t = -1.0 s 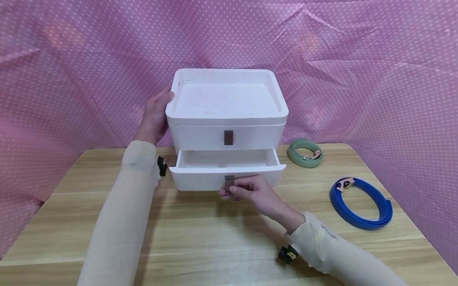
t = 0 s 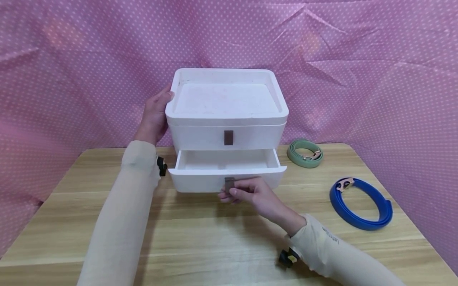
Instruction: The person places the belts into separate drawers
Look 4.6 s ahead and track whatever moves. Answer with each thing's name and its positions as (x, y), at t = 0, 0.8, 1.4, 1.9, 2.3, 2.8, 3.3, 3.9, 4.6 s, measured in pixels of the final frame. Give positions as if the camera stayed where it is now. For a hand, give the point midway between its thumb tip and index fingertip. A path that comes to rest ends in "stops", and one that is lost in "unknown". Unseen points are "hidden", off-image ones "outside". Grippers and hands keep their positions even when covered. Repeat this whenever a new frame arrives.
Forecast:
white plastic drawer with brown pull tab: (228, 172) (228, 175) (228, 176) (228, 176) (228, 176) (229, 177) (229, 180) stops
right hand: (223, 191) (224, 195) (223, 196) (224, 197) (224, 198) (224, 199) (225, 204) stops

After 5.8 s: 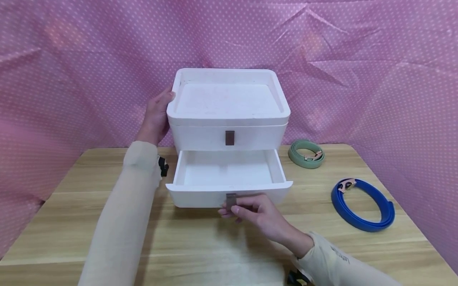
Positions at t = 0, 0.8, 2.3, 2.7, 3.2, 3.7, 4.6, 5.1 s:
right hand: (224, 207) (225, 211) (224, 218) (224, 218) (226, 217) (272, 237) (296, 158) (298, 166)

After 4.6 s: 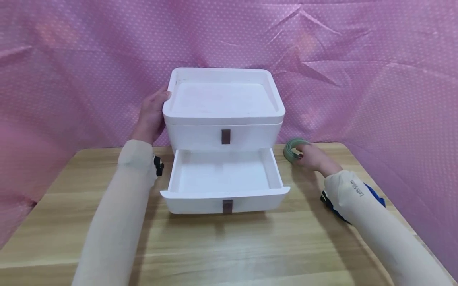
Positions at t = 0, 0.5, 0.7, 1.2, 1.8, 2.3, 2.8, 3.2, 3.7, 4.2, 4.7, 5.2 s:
coiled green belt: (298, 151) (297, 155) (297, 155) (298, 156) (305, 147) (304, 149) (309, 148) (292, 155) (272, 159) (252, 166) (240, 172) (236, 171)
right hand: (291, 157) (293, 164) (293, 164) (295, 160) (303, 152) (303, 156) (311, 158) (294, 167) (276, 172) (256, 178) (244, 181) (239, 179)

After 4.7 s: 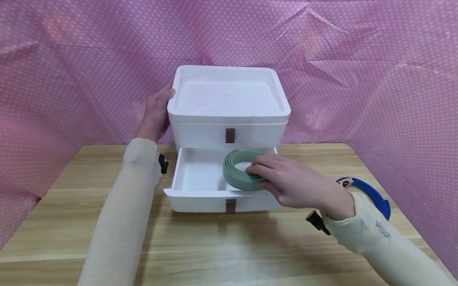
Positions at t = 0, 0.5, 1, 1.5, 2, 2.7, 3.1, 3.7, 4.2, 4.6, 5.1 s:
coiled green belt: (245, 170) (241, 169) (238, 166) (238, 168) (237, 167) (235, 159) stops
right hand: (250, 179) (244, 178) (241, 176) (239, 181) (236, 182) (237, 178) (238, 217) (233, 216) (228, 219) (220, 216) (221, 210)

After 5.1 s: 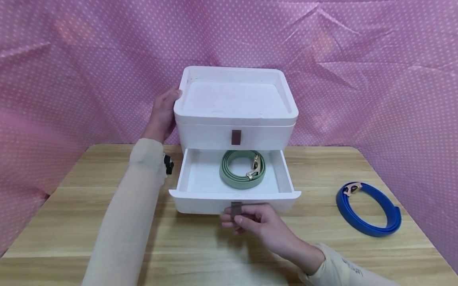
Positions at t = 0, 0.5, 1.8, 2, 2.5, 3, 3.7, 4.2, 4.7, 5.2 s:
right hand: (226, 215) (226, 212) (225, 207) (226, 206) (226, 203) (228, 202) (227, 199) stops

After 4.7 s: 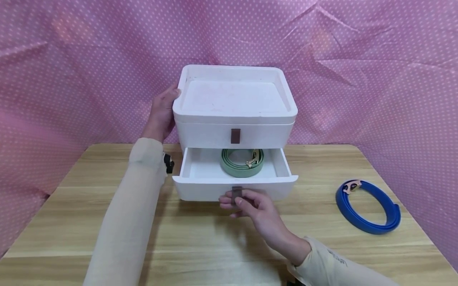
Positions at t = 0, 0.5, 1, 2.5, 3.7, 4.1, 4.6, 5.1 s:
right hand: (226, 196) (226, 194) (227, 193) (227, 188) (226, 185) stops

